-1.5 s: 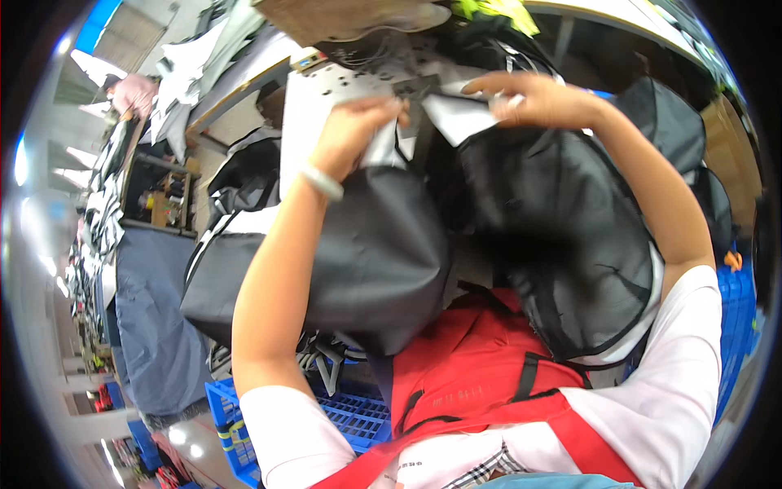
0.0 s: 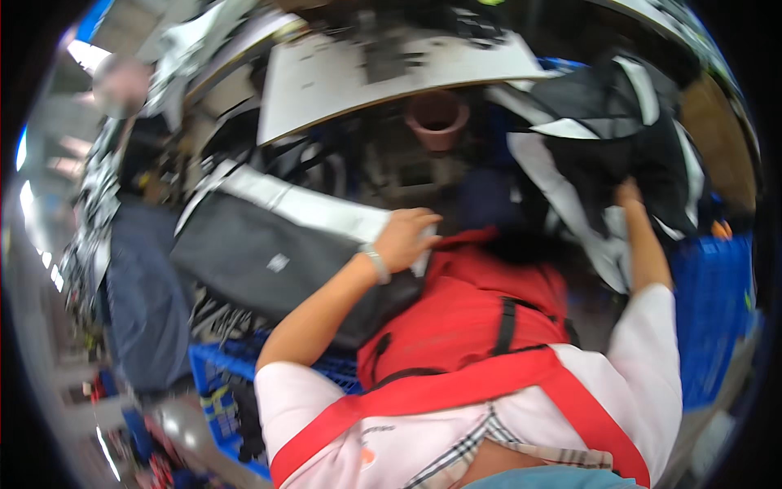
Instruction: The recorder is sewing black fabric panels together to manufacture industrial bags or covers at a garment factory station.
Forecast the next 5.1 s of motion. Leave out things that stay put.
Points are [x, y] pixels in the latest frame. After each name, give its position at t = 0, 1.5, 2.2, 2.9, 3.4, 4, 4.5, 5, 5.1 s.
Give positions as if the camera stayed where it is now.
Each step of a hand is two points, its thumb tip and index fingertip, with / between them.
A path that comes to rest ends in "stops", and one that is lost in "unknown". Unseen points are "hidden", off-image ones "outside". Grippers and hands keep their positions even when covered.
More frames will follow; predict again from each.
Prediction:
black and white fabric bag: [599, 183] [608, 164] stops
black and white fabric bag: [293, 251] [309, 238] [328, 208] [347, 174] [338, 233] [347, 284] [391, 211] [359, 254] [358, 248]
left hand: [439, 234]/[440, 216] [274, 285]/[273, 269] [350, 78]/[352, 76] [363, 39]/[360, 38] [310, 145]/[318, 151] [304, 175]/[304, 179] [354, 201]/[361, 190] [539, 263]/[533, 230] [514, 264]/[511, 241]
right hand: [625, 189]/[627, 183] [331, 220]/[286, 193] [358, 115]/[348, 109] [369, 61]/[371, 66] [425, 190]/[429, 199] [447, 316]/[446, 312] [591, 156]/[588, 156] [468, 161]/[431, 130] [503, 144]/[460, 112]

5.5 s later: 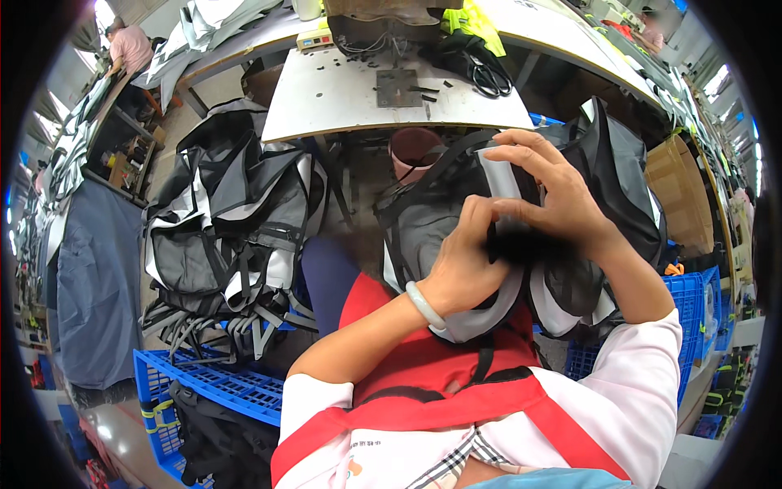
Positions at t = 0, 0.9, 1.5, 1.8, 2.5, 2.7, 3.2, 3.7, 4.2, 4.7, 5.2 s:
black and white fabric bag: [477, 226] [501, 240] [447, 150] [437, 148] [441, 150] [435, 143] [446, 180] [451, 252] [460, 270] [471, 257] [461, 258]
left hand: [512, 254]/[500, 209] [447, 152]/[451, 131] [406, 86]/[407, 88] [397, 78]/[393, 80] [394, 73]/[384, 75] [393, 68]/[384, 71] [363, 157]/[354, 151] [472, 318]/[487, 296] [381, 185]/[381, 183] [382, 162]/[388, 152] [380, 167]/[387, 162]
right hand: [504, 201]/[495, 155] [500, 166]/[488, 155] [455, 90]/[451, 93] [440, 82]/[436, 85] [431, 78]/[428, 79] [432, 75]/[427, 76] [503, 140]/[498, 112] [532, 217]/[527, 221] [544, 289]/[538, 268] [583, 300]/[576, 257] [576, 297]/[564, 257]

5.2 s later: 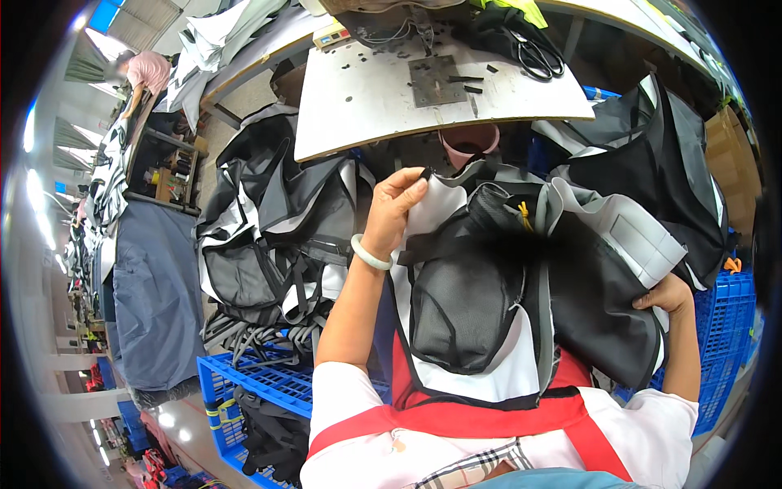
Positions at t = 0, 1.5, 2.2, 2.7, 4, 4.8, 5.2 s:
black and white fabric bag: [519, 281] [656, 212] [647, 217] [611, 243] stops
black and white fabric bag: [299, 208] [299, 208] [299, 208] [275, 232] [311, 270] [271, 289] [313, 278]
left hand: [426, 184]/[434, 176] [566, 191]/[573, 181] [375, 278]/[373, 270] [325, 237]/[336, 248] [441, 319]/[444, 330] [269, 287]/[288, 296] [400, 330]/[400, 295]
right hand: [636, 314]/[629, 264] [643, 193]/[654, 178] [675, 196]/[669, 193] [551, 188]/[543, 182] [438, 304]/[413, 289] [321, 267]/[307, 262] [409, 279]/[404, 276]

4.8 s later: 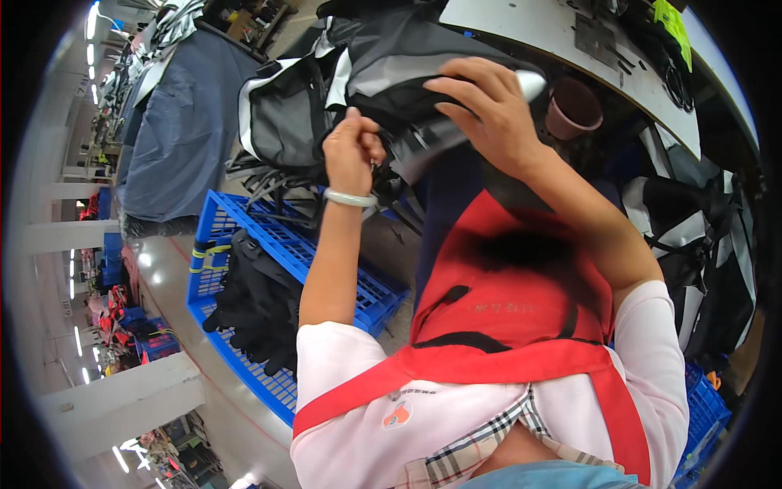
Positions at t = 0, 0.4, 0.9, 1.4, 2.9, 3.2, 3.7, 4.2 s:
black and white fabric bag: [415, 86] [444, 112] [458, 110] [438, 88] [658, 182] [656, 155] [650, 147] [632, 122]
left hand: [361, 112]/[376, 131] [467, 225]/[487, 190] [512, 224]/[520, 177] [442, 126]/[445, 102] [619, 142]/[610, 153] [616, 95]/[616, 106] [622, 83]/[617, 85] [604, 44]/[600, 48]
right hand: [448, 110]/[442, 96] [501, 180]/[499, 174] [527, 197]/[522, 185] [456, 165]/[450, 152] [646, 156]/[647, 153] [648, 132]/[638, 129] [655, 85]/[650, 85] [638, 46]/[634, 47]

